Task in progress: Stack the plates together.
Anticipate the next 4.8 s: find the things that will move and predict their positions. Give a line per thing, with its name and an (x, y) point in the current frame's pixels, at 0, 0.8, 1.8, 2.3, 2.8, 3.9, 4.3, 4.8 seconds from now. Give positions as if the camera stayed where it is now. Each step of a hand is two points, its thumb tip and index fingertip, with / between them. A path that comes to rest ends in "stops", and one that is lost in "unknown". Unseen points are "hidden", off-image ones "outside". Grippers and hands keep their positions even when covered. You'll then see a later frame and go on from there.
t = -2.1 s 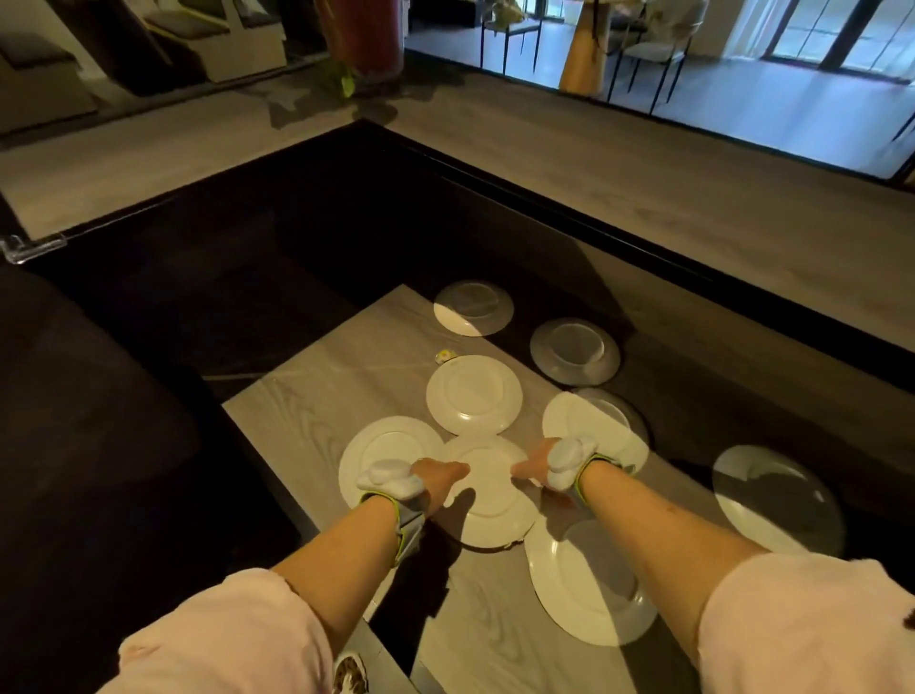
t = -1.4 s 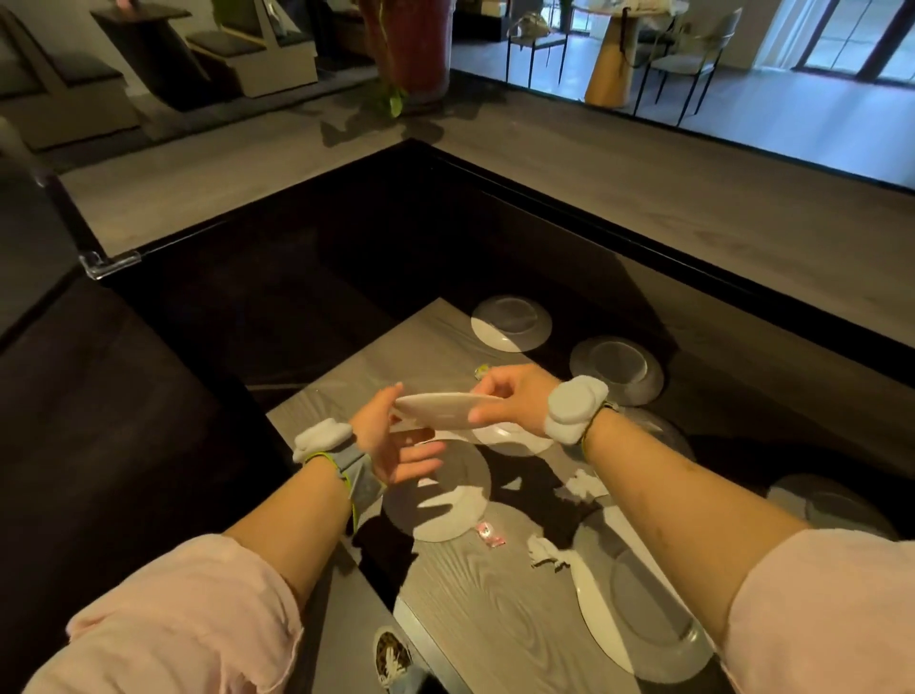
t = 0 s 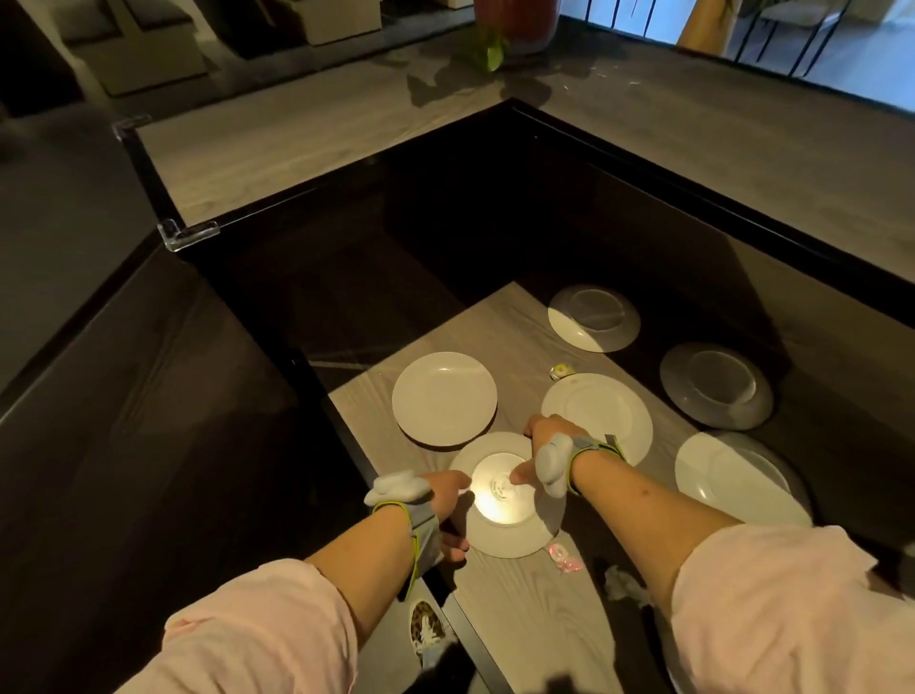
white plate: (505, 494) (449, 386) (445, 397) (445, 397) (445, 397) hidden hidden hidden
white plate: (598, 421) (598, 421) (591, 422) (593, 418) (476, 371) (445, 394) stops
white plate: (593, 318) (593, 318) (593, 318) (593, 318) (593, 318) (593, 315) (587, 329) (594, 403)
left hand: (466, 484)/(463, 504) (418, 409)/(396, 381) (525, 418)/(524, 404) (566, 406)/(548, 407) (434, 377)/(439, 377) (478, 357)/(485, 347) (492, 363)/(498, 361) (550, 407)/(548, 403)
right hand: (513, 482)/(531, 441) (479, 425)/(464, 413) (627, 406)/(633, 395) (633, 407)/(639, 416) (496, 408)/(487, 395) (564, 357)/(563, 372) (567, 369)/(575, 365) (599, 416)/(595, 422)

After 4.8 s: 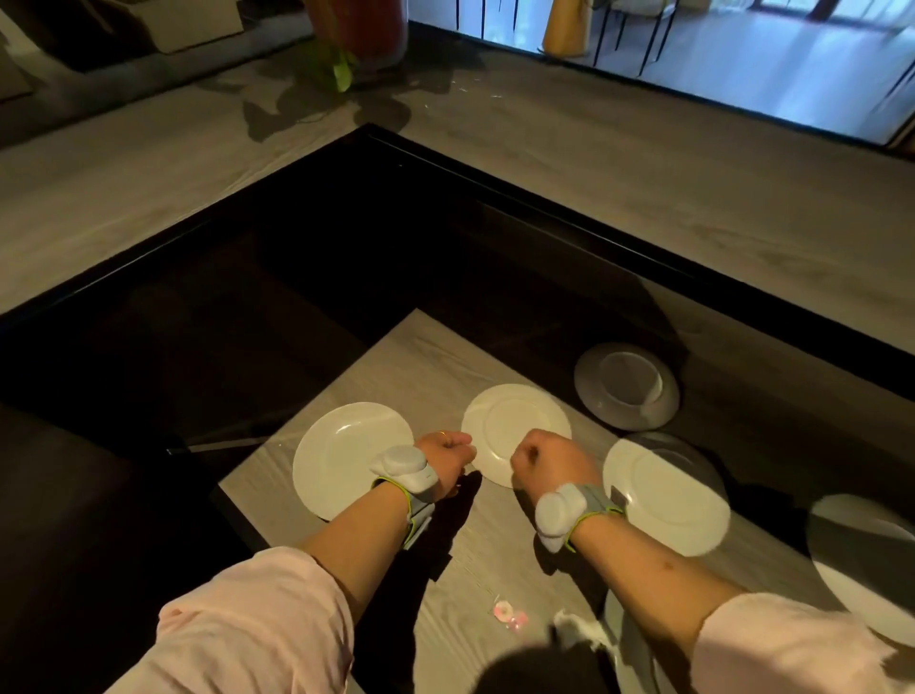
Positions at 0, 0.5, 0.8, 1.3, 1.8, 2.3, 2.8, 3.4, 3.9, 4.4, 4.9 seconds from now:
white plate: (516, 434) (514, 431) (505, 410) (504, 409) (408, 408) (355, 460) (356, 457) (356, 457) (356, 457) (356, 457) hidden
white plate: (658, 644) (658, 644) (658, 644) hidden hidden hidden hidden (700, 681) (700, 651) (435, 488) (347, 453)
left hand: (472, 450)/(471, 442) (493, 461)/(475, 446) (481, 445)/(488, 447) (471, 413)/(464, 396) (370, 388)/(373, 394) (298, 461)/(298, 446) (340, 445)/(336, 423) (644, 657)/(635, 657) (611, 520)/(629, 586) (389, 494)/(407, 488) (302, 492)/(299, 458)
right hand: (522, 450)/(520, 454) (546, 446)/(572, 431) (532, 423)/(568, 433) (538, 412)/(537, 440) (429, 442)/(424, 433) (384, 502)/(371, 489) (435, 482)/(426, 464) (735, 620)/(757, 601) (683, 599)/(685, 586) (446, 532)/(443, 517) (361, 505)/(348, 486)

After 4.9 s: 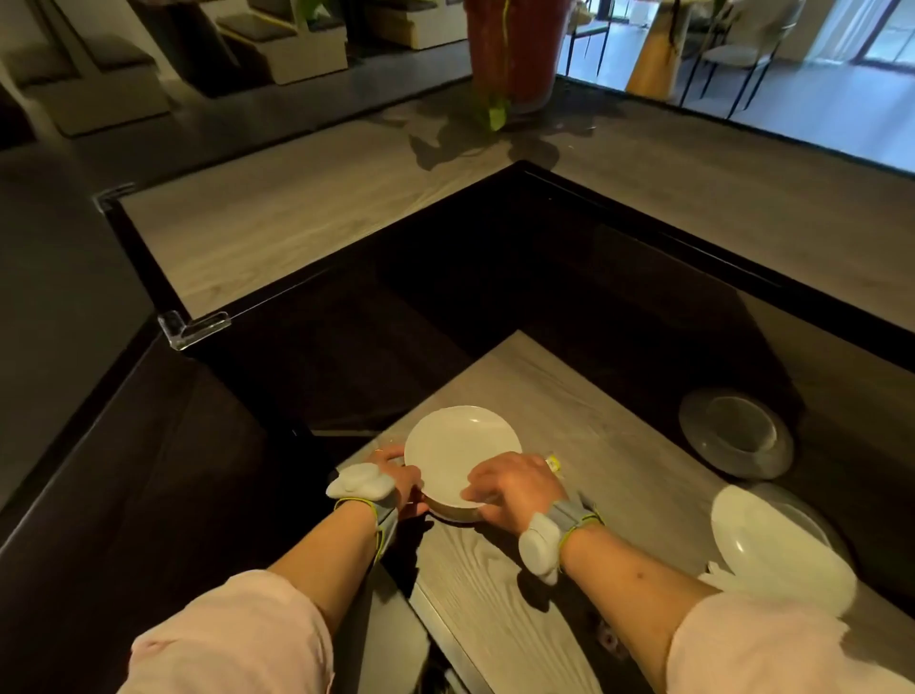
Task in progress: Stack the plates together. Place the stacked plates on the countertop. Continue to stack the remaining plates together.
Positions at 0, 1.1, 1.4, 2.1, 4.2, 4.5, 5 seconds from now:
white plate: (462, 455) (471, 430) (536, 380) (790, 186) (798, 190) stops
white plate: hidden hidden hidden hidden outside (751, 635) (582, 524)
left hand: (418, 485)/(411, 454) (418, 464)/(419, 417) (464, 409)/(484, 355) (703, 195)/(688, 158) (746, 681)/(705, 657) (660, 600)/(648, 572) (519, 531)/(539, 511)
right hand: (474, 506)/(459, 486) (530, 432)/(520, 423) (609, 394)/(604, 379) (901, 208)/(861, 225) (864, 682)/(881, 690) (792, 637)/(797, 629) (619, 582)/(607, 566)

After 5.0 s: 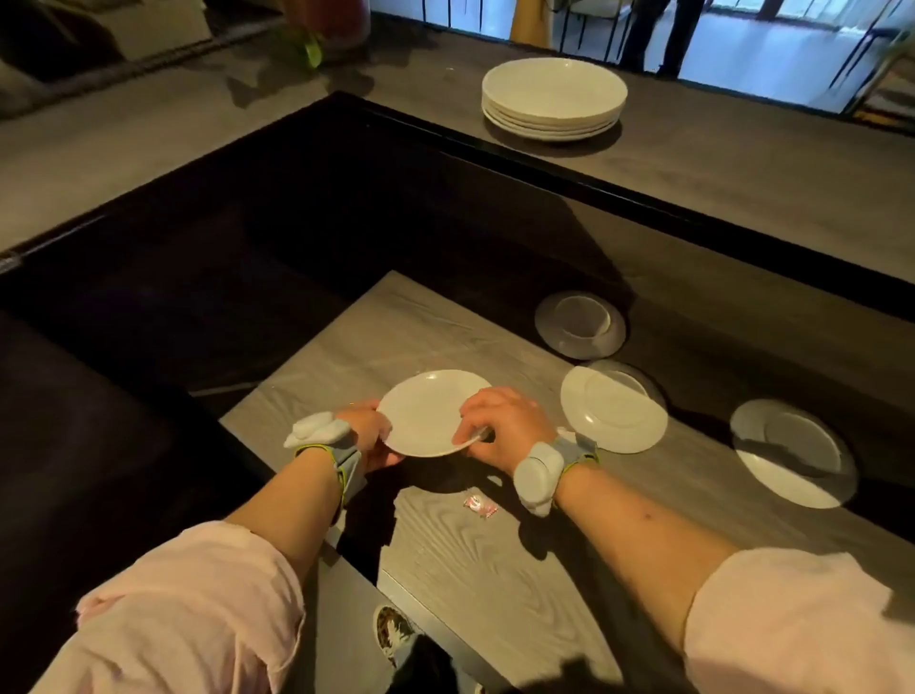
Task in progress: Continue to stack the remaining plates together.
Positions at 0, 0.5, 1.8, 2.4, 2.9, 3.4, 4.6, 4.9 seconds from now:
white plate: (436, 412) (366, 437) (382, 437) (382, 437) (382, 437) (382, 437) hidden hidden
white plate: (613, 406) (613, 406) (623, 438) (616, 426) (554, 376) (390, 418) (377, 433) (377, 433)
white plate: (580, 325) (580, 325) (580, 325) (580, 325) (580, 325) (580, 325) (578, 321) (567, 343)
left hand: (387, 433)/(402, 412) (323, 452)/(326, 432) (592, 445)/(576, 434) (584, 421)/(573, 409) (519, 320)/(531, 364) (336, 430)/(341, 413) (505, 360)/(513, 351) (510, 369)/(516, 357)
right hand: (465, 448)/(455, 439) (407, 472)/(399, 465) (670, 450)/(675, 466) (651, 423)/(668, 441) (565, 396)/(573, 386) (415, 449)/(392, 435) (549, 359)/(552, 363) (556, 374)/(557, 374)

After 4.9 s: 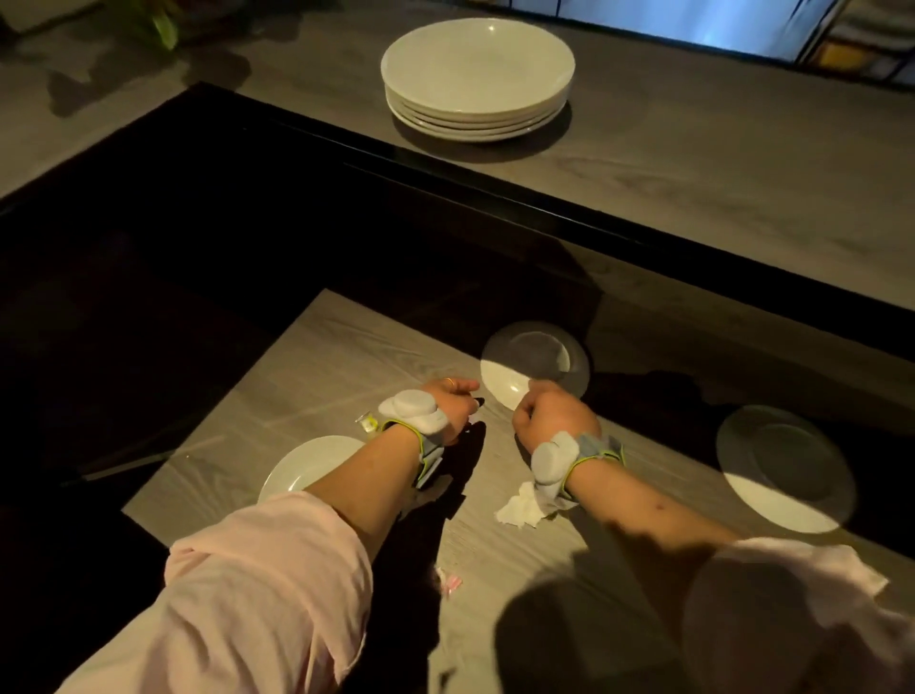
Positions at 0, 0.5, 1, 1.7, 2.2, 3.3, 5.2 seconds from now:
white plate: (535, 366) (527, 430) (519, 427) (318, 488) (326, 505) (324, 520) (324, 520)
white plate: (785, 468) (785, 468) (785, 468) (785, 468) (785, 468) (752, 481) (328, 489)
left hand: (472, 404)/(478, 384) (480, 435)/(480, 411) (480, 393)/(471, 403) (263, 510)/(254, 476) (247, 506)/(261, 496) (652, 513)/(668, 514) unknown
right hand: (524, 406)/(526, 401) (572, 434)/(577, 415) (556, 418)/(549, 417) (336, 540)/(320, 524) (358, 540)/(348, 526) (730, 526)/(716, 503) (388, 502)/(392, 473)

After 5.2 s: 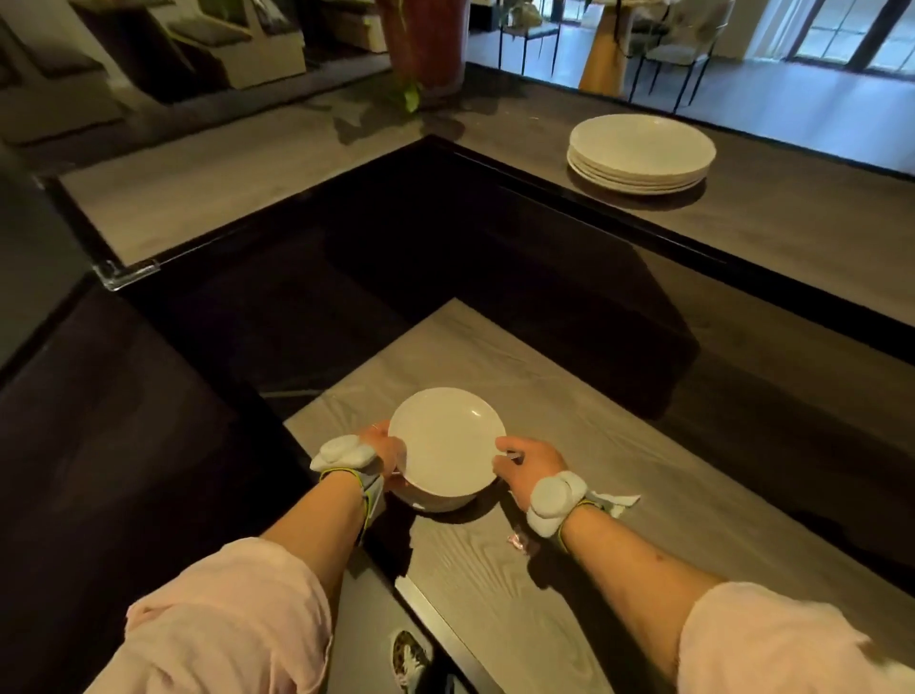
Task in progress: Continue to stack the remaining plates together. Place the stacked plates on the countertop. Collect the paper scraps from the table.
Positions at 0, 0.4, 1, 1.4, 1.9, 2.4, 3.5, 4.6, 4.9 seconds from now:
white plate: (446, 441) (428, 442) (436, 454) (437, 429) (493, 271) (635, 105) (648, 125) stops
crumpled white paper scrap: (618, 504) (618, 504) (618, 504) (618, 504) (618, 504) (618, 504) (618, 504) (570, 496) (541, 483)
right hand: (494, 461)/(496, 443) (477, 461)/(478, 445) (489, 448)/(494, 436) (491, 429)/(488, 413) (563, 277)/(566, 250) (716, 115)/(702, 108) (609, 199)/(595, 201) (573, 509)/(580, 501) (540, 489)/(535, 489)

